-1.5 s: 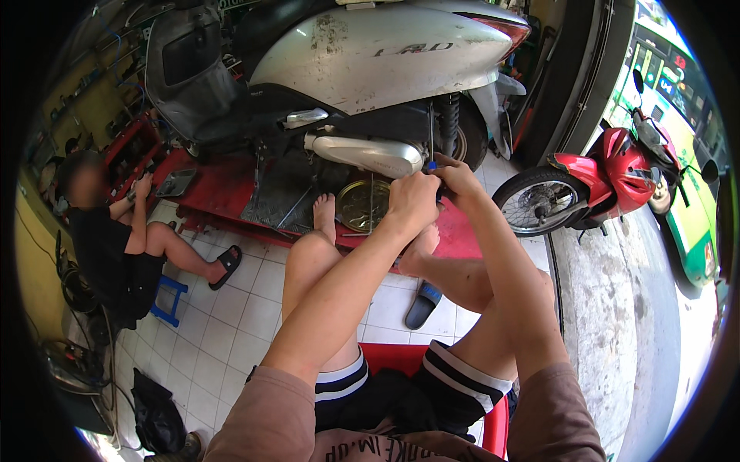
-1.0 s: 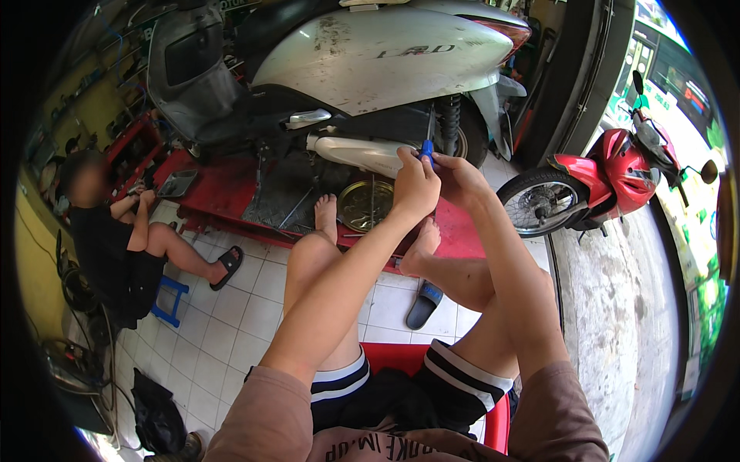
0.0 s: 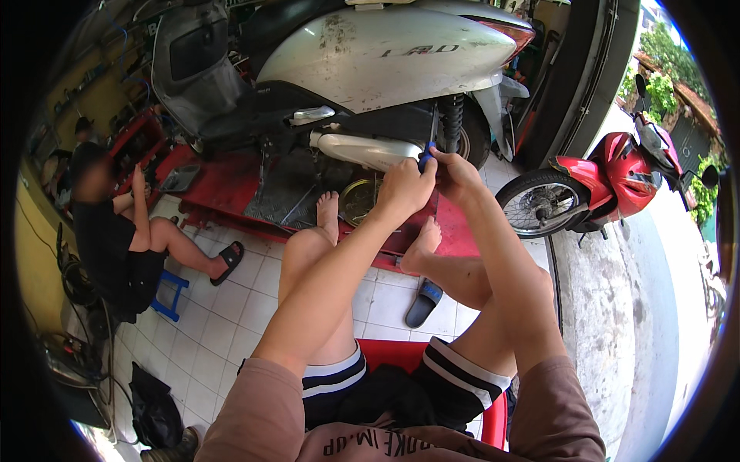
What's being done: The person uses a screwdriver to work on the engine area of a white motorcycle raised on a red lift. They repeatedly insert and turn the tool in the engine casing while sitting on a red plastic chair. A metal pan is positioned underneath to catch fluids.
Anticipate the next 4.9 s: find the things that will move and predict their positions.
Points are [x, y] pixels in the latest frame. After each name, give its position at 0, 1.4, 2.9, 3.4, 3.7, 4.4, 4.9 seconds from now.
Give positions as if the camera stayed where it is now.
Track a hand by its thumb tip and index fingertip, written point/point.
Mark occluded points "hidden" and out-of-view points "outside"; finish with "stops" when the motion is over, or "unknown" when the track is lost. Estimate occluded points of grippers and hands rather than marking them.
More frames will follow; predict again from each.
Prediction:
left hand: [436, 161]/[424, 174] [447, 156]/[424, 175] [454, 181]/[428, 189] stops

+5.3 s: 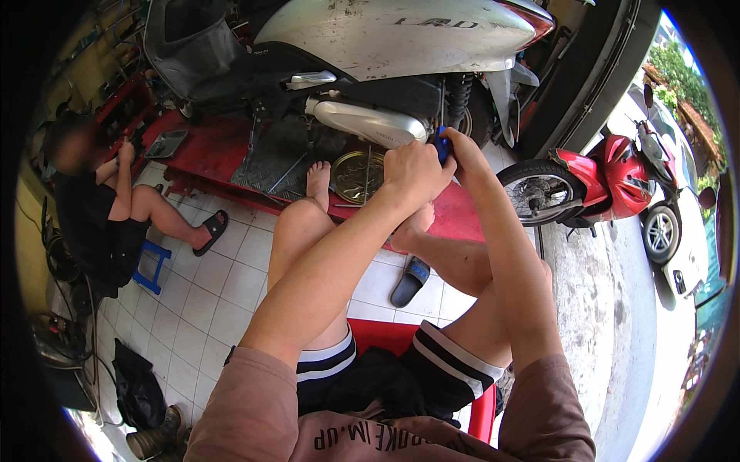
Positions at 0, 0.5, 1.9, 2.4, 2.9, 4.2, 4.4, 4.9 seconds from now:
blue-handled screwdriver: [442, 132] [440, 130] [444, 123] [438, 116] [439, 123] [441, 121] [437, 116] [440, 122]
left hand: [455, 163]/[427, 168] [453, 157]/[426, 164] [458, 145]/[430, 145] [435, 123]/[430, 151] [447, 136]/[429, 157] [458, 136]/[426, 153] [452, 134]/[420, 151] [460, 134]/[426, 151]
right hand: [442, 132]/[435, 137] [443, 130]/[433, 133] [448, 109]/[434, 122] [446, 116]/[436, 122] [445, 113]/[431, 122] [445, 114]/[434, 123] [448, 111]/[433, 120] [443, 117]/[433, 123]

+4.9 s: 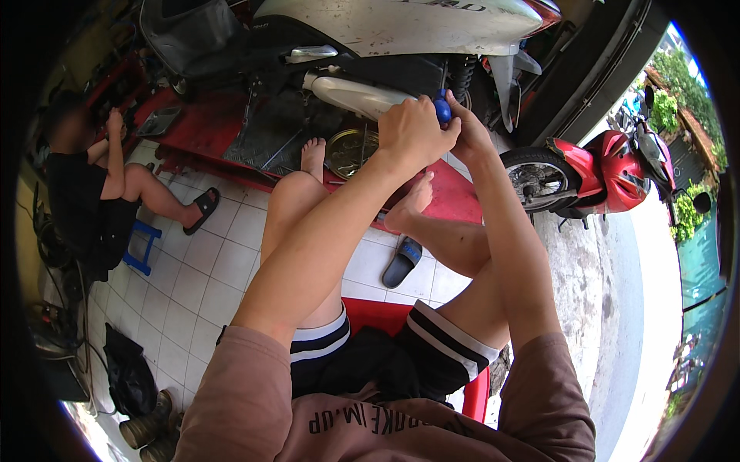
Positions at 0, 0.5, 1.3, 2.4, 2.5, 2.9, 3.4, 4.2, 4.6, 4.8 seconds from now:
blue-handled screwdriver: [442, 99] [440, 94] [437, 94] [447, 103] [449, 103] [452, 104] [450, 105] [437, 101] [399, 189] [369, 189]
left hand: [462, 112]/[426, 127] [457, 108]/[421, 127] [457, 115]/[423, 123] [454, 120]/[445, 89] [457, 120]/[449, 87] [462, 121]/[453, 82] [461, 121]/[454, 90] [453, 134]/[446, 123] [431, 178]/[438, 172] [379, 207]/[398, 190]
right hand: [444, 95]/[433, 100] [447, 91]/[436, 96] [450, 90]/[435, 96] [450, 89]/[433, 91] [450, 88]/[431, 90] [452, 89]/[436, 90] [453, 87]/[435, 91] [445, 62]/[459, 61] [410, 126]/[417, 129] [383, 169]/[388, 174]

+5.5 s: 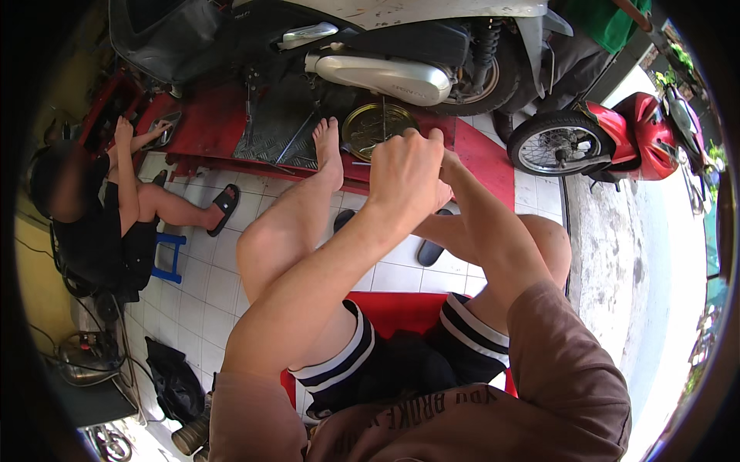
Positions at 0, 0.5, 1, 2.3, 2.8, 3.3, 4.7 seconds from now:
blue-handled screwdriver: [429, 159] [442, 141] [438, 128] [434, 113] [434, 112] [424, 113] [417, 108]
left hand: [426, 168]/[430, 147] [447, 178]/[431, 159] [443, 170]/[433, 154] [446, 151]/[430, 134] [426, 127]/[434, 131] [442, 144]/[432, 133] [407, 129]/[396, 137]
right hand: [431, 146]/[425, 150] [442, 130]/[423, 137] [444, 126]/[431, 129] [447, 104]/[442, 117] [448, 102]/[444, 114] [443, 106]/[439, 117] [412, 103]/[401, 110]

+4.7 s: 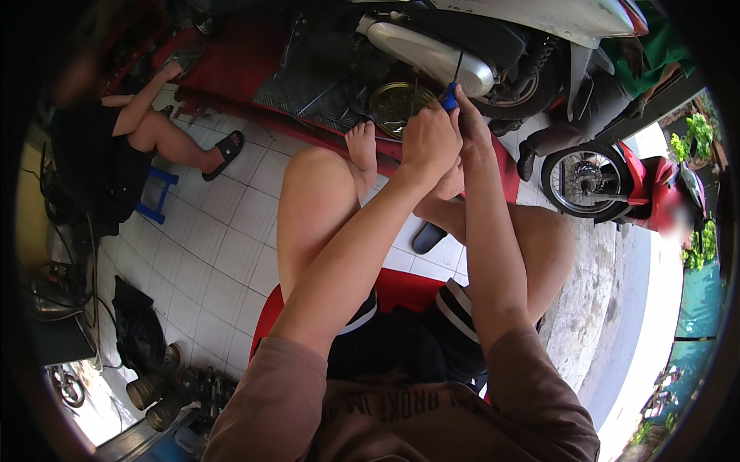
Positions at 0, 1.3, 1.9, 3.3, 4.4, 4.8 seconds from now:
blue-handled screwdriver: [452, 89] [439, 87] [439, 82] [435, 81] [448, 91] [444, 93]
left hand: [442, 105]/[428, 111] [438, 111]/[412, 108] [433, 96]/[420, 115] [419, 91]/[429, 120] [453, 104]/[429, 114] [454, 102]/[429, 115]
right hand: [446, 84]/[434, 88] [429, 89]/[422, 95] [435, 90]/[429, 95] [436, 84]/[429, 92] [446, 86]/[444, 91] [444, 81]/[438, 88]

